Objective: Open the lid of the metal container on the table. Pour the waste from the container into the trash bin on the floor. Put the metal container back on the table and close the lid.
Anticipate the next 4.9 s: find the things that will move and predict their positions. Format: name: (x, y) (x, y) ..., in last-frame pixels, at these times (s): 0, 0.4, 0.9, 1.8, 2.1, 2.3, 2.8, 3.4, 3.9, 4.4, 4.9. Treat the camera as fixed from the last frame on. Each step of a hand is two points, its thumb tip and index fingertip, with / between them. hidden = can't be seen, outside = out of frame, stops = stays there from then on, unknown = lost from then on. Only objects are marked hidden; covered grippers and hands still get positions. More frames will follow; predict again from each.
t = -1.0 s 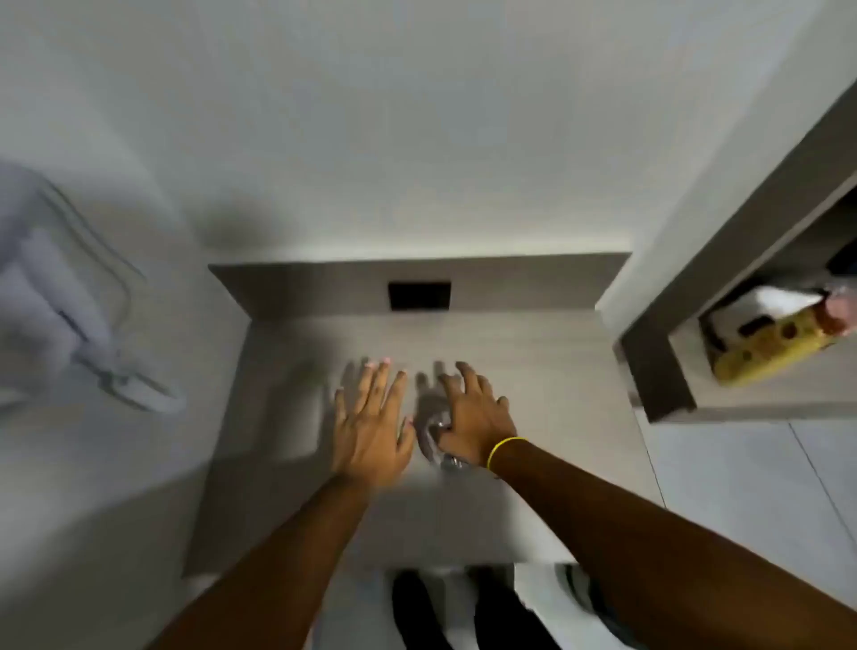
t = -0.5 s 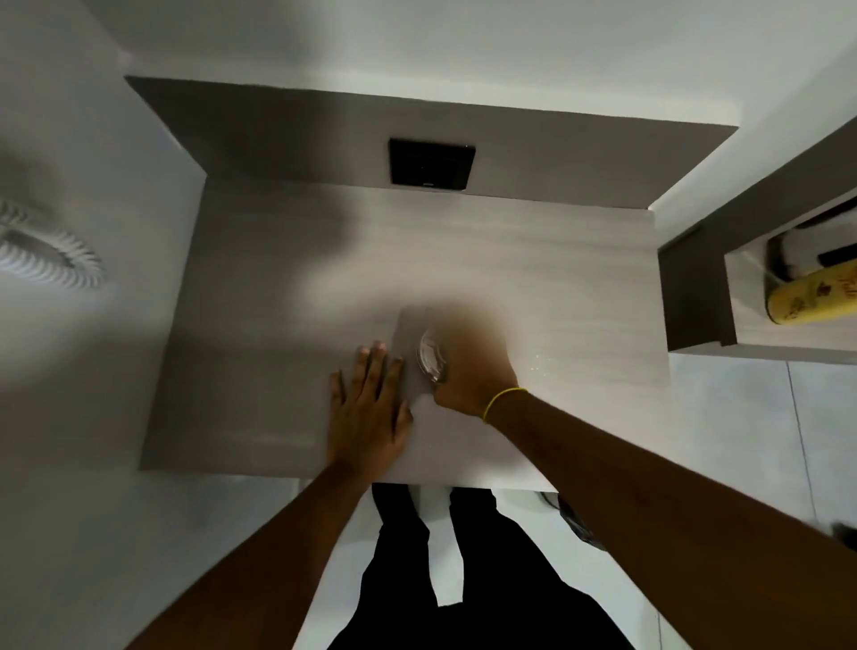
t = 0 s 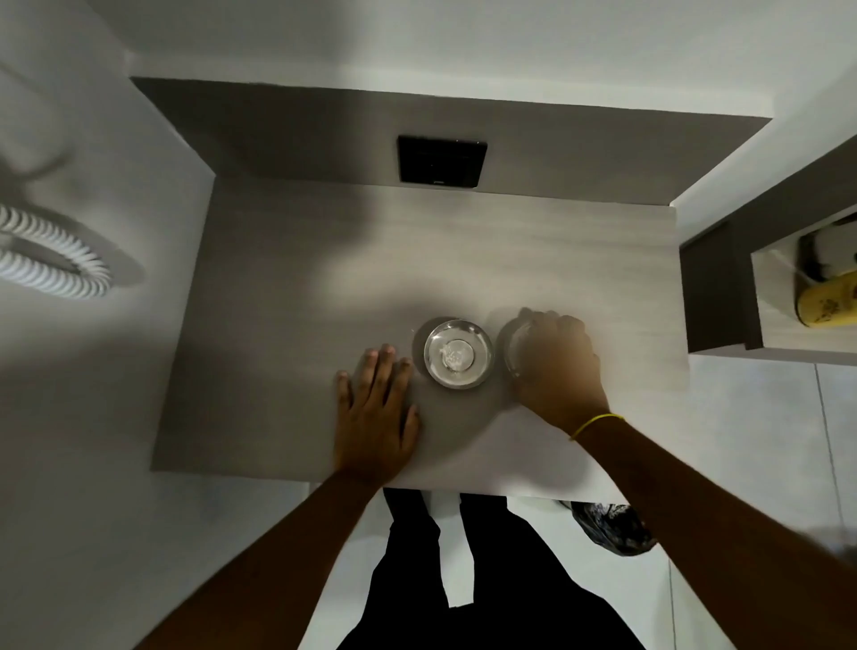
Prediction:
shallow round metal container: (458, 354) (458, 354) (464, 348) (770, 548) (687, 531) (658, 520) (651, 513) (648, 512) (730, 547) (740, 359) (466, 339)
left hand: (413, 409)/(400, 361) (412, 407)/(399, 360) (419, 385)/(414, 341) (746, 583)/(773, 561) (663, 539)/(691, 522) (643, 537)/(672, 521) (624, 535)/(654, 515) (626, 537)/(657, 517) (740, 571)/(796, 549) (728, 385)/(727, 328) (420, 380)/(397, 351)
right hand: (512, 384)/(535, 319) (511, 381)/(541, 326) (495, 354)/(486, 321) (770, 568)/(807, 559) (685, 533)/(721, 516) (661, 528)/(678, 508) (650, 532)/(654, 492) (650, 523)/(656, 497) (724, 564)/(751, 558) (753, 382)/(772, 338) (500, 354)/(499, 340)

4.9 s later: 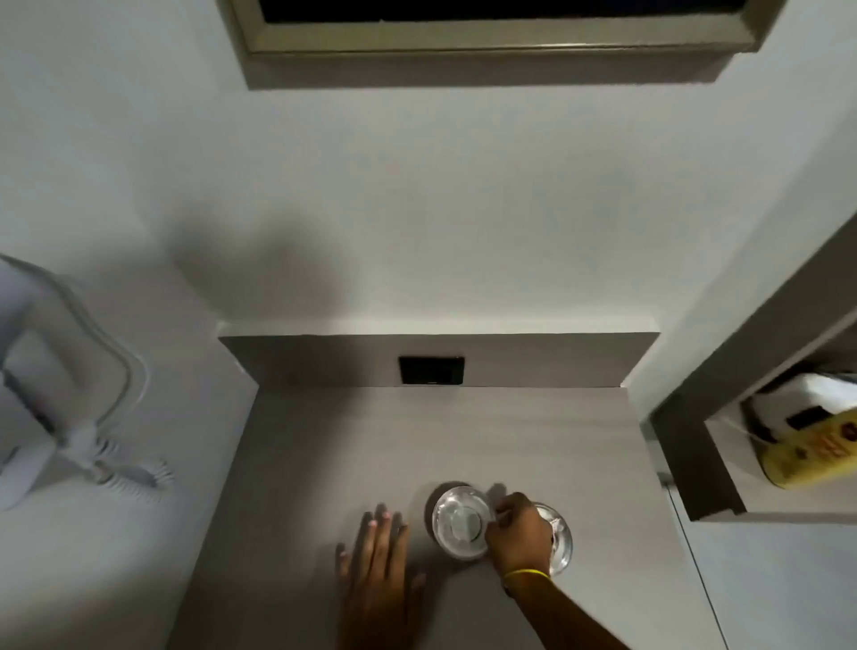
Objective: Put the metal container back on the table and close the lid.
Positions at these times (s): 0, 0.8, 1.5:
round metal lid with center hole: (545, 539) (538, 528) (453, 540)
shallow round metal container: (463, 521) (452, 544) (452, 544)
left hand: (423, 568)/(402, 538) (420, 594)/(404, 553) (419, 594)/(404, 552)
right hand: (495, 536)/(493, 521) (513, 545)/(526, 492) (435, 578)/(440, 510)

